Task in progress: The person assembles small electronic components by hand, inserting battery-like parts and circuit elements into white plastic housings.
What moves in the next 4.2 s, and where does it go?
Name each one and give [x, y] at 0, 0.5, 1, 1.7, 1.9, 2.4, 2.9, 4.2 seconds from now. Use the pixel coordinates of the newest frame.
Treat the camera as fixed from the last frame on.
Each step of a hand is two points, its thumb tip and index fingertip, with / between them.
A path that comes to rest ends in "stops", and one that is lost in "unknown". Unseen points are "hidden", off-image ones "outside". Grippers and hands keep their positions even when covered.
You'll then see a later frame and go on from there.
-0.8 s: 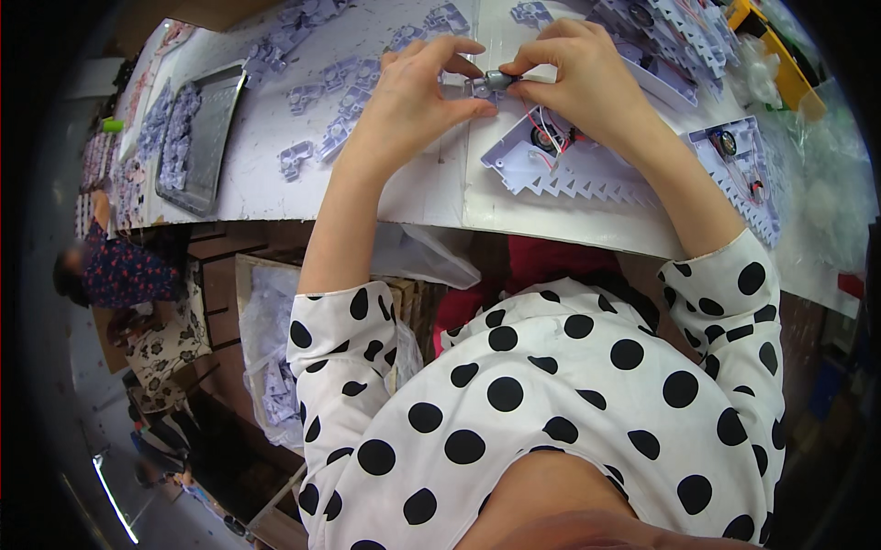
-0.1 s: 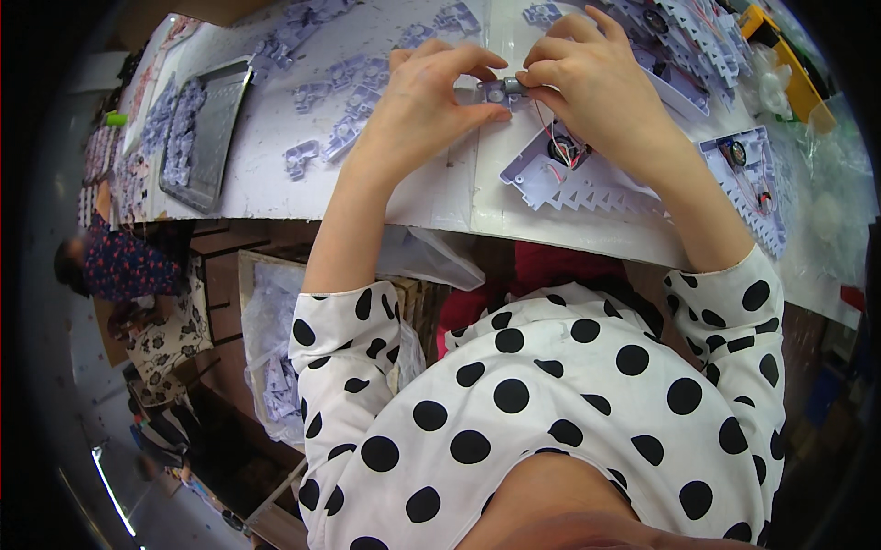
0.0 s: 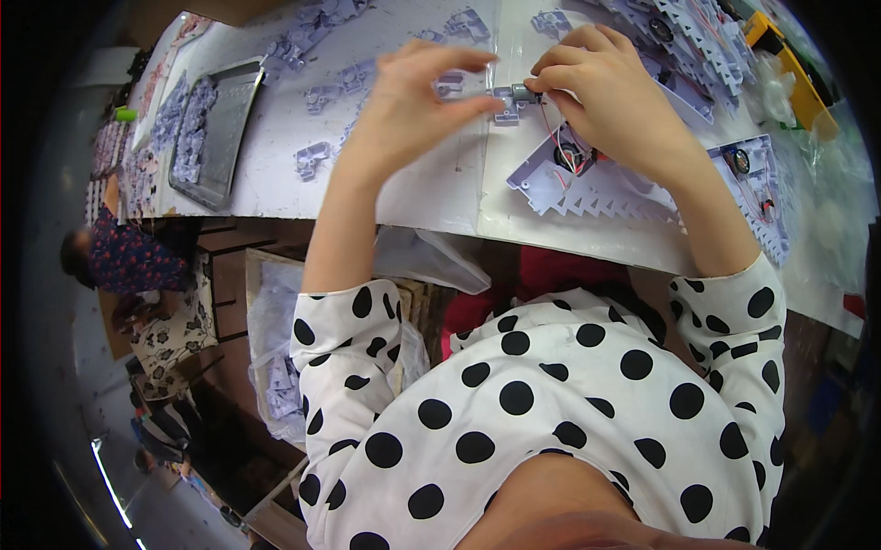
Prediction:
small white plastic motor housing: [504, 104] [504, 104] [504, 104] [504, 104] [504, 104] [485, 102] [462, 100] [498, 113]
small white plastic housing cover: hidden hidden [352, 0] [500, 49] [500, 77] [479, 86] [462, 85] hidden
left hand: [485, 103]/[484, 60] [293, 37]/[290, 27] [357, 15]/outside [531, 62]/[491, 41] [507, 107]/[504, 61] [467, 121]/[460, 74] [449, 113]/[448, 71] [485, 129]/[501, 99]
right hand: [559, 90]/[538, 83] [578, 100]/[539, 91] [573, 98]/[539, 91] [520, 77]/[524, 47] [532, 71]/[526, 44] [539, 86]/[534, 80] [537, 84]/[527, 77] [528, 114]/[527, 114]

